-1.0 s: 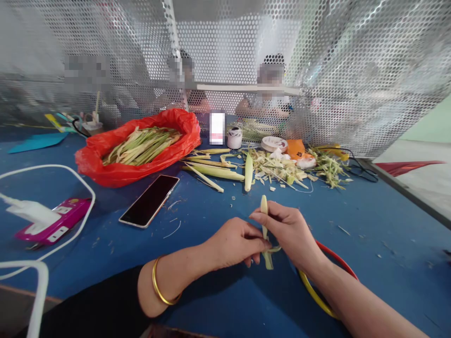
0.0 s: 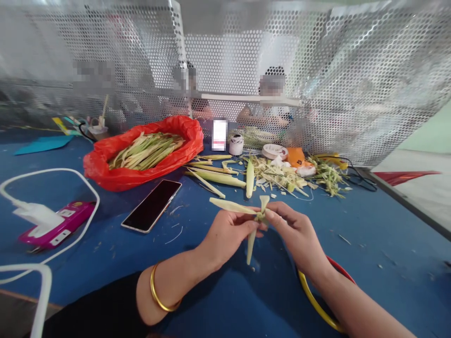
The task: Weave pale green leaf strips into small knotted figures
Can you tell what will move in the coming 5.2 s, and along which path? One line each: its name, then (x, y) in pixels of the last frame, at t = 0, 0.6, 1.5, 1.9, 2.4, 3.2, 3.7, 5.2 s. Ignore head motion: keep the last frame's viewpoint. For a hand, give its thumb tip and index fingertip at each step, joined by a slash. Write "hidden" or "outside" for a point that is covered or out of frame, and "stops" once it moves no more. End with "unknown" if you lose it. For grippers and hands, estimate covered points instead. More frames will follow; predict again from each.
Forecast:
knotted pale green leaf strips: (259, 216) (266, 214) (254, 223) (255, 224) (266, 243) (249, 229) (243, 221) (250, 214)
left hand: (265, 222)/(266, 211) (263, 222)/(267, 211) (262, 217)/(258, 225) (262, 224)/(262, 223) (271, 248)/(269, 253) (256, 216)/(263, 215) (248, 210)/(250, 205) (257, 214)/(255, 211)
right hand: (264, 212)/(261, 216) (268, 212)/(268, 214) (263, 213)/(262, 220) (270, 206)/(261, 211) (269, 212)/(273, 223) (261, 229)/(251, 231) (253, 239)/(240, 235) (259, 222)/(258, 224)

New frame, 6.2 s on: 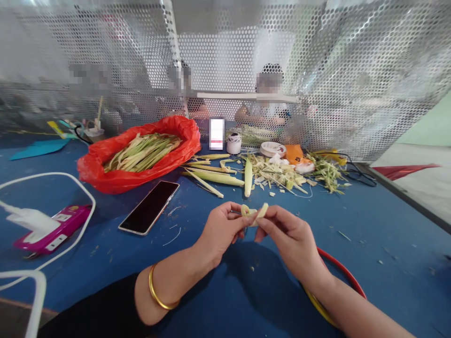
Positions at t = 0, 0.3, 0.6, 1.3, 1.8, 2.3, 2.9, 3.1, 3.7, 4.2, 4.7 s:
knotted pale green leaf strips: (252, 215) (252, 217) (252, 219) (257, 223) (265, 236) (257, 224) (252, 219) (253, 218) (246, 216) (252, 218) (256, 219)
left hand: (260, 217)/(247, 215) (253, 217)/(247, 216) (250, 221)/(250, 218) (254, 228)/(259, 229) (259, 243)/(271, 248) (254, 230)/(265, 226) (251, 220)/(257, 214) (251, 222)/(260, 218) (249, 212)/(250, 209) (258, 217)/(258, 217) (262, 224)/(261, 224)
right hand: (259, 219)/(256, 225) (258, 219)/(260, 227) (258, 224)/(262, 235) (259, 217)/(253, 218) (265, 209)/(271, 221) (266, 209)/(268, 214) (258, 226)/(259, 232) (261, 223)/(258, 224) (257, 234)/(254, 236) (262, 220)/(259, 224) (261, 212)/(263, 223)

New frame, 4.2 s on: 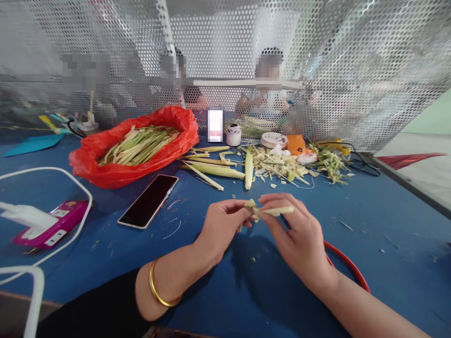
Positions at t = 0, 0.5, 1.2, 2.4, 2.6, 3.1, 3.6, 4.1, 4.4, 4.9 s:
knotted pale green leaf strips: (252, 210) (256, 211) (246, 206) (251, 205) (249, 204) (252, 208) (253, 208) (259, 213) (264, 226) (270, 229)
left hand: (258, 209)/(258, 209) (263, 216)/(261, 216) (251, 205)/(248, 204) (257, 207)/(251, 208) (254, 205)/(250, 207) (253, 211)/(252, 211) (255, 213)/(255, 212) (253, 220)/(261, 216) (258, 230)/(263, 232) (275, 228)/(271, 234)
right hand: (263, 212)/(259, 216) (261, 204)/(264, 215) (253, 223)/(249, 231) (264, 208)/(267, 225) (262, 213)/(267, 229) (263, 220)/(266, 235) (263, 210)/(263, 212) (261, 211)/(257, 213) (264, 209)/(263, 217) (272, 197)/(274, 210)

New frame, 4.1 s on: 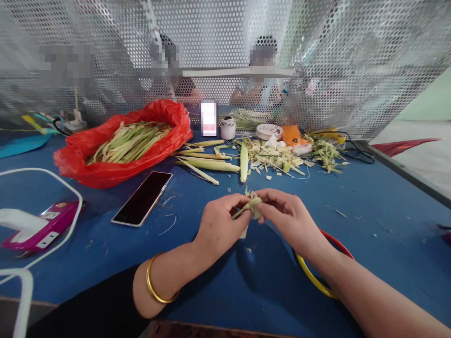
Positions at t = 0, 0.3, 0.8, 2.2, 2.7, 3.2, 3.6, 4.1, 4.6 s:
knotted pale green leaf strips: (253, 206) (258, 218) (264, 220) (239, 200) (237, 199) (240, 195) (239, 197) (256, 220) (255, 217)
left hand: (247, 212)/(256, 208) (253, 222)/(258, 223) (268, 219)/(265, 225) (251, 200)/(253, 210) (253, 198)/(244, 207) (260, 202)/(253, 201) (251, 196)/(248, 198) (265, 215)/(267, 227) (261, 218)/(262, 221)
right hand: (254, 203)/(251, 205) (257, 201)/(257, 209) (266, 188)/(268, 201) (262, 193)/(262, 199) (253, 204)/(261, 218) (249, 212)/(251, 222) (243, 231)/(248, 243) (252, 201)/(257, 211) (255, 197)/(264, 208)

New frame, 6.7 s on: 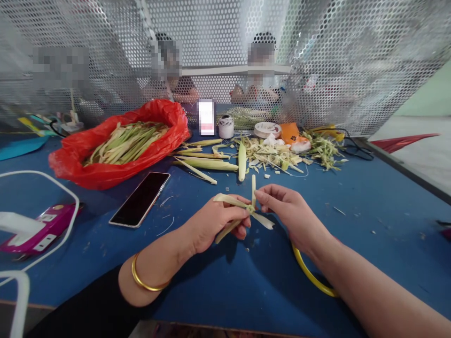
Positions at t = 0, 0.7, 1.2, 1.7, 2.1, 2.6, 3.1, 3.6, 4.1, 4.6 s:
knotted pale green leaf strips: (251, 209) (251, 223) (260, 227) (258, 232) (258, 236) (256, 239) (245, 210) (252, 216) (241, 190) (240, 196)
left hand: (253, 211)/(253, 206) (268, 227)/(254, 237) (266, 221)/(265, 245) (259, 222)/(265, 234) (262, 232)/(263, 248) (265, 237)/(269, 250) (250, 197)/(257, 213) (264, 214)/(258, 226) (249, 196)/(253, 193) (252, 200)/(249, 193)
right hand: (253, 191)/(258, 203) (246, 209)/(251, 215) (248, 202)/(255, 208) (246, 205)/(254, 211) (247, 205)/(255, 211) (246, 208)/(254, 214) (257, 185)/(259, 193) (255, 191)/(260, 201) (244, 213)/(250, 218) (248, 214)/(249, 229)

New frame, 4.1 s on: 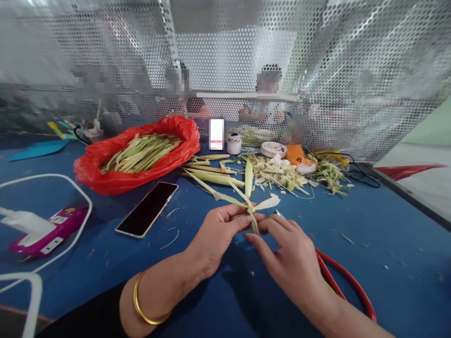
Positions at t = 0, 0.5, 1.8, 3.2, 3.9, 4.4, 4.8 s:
knotted pale green leaf strips: (251, 209) (250, 215) (248, 219) (250, 223) (256, 225) (256, 229) (256, 232)
left hand: (259, 217)/(262, 213) (262, 221)/(259, 213) (260, 222)/(256, 218) (256, 218)/(253, 218) (262, 220)/(263, 229) (264, 232)/(257, 234) (263, 235)/(254, 231)
right hand: (253, 233)/(258, 239) (257, 235)/(258, 251) (261, 224)/(257, 225) (260, 230)/(255, 242) (260, 217)/(263, 225) (259, 218)/(263, 228) (261, 216)/(263, 224)

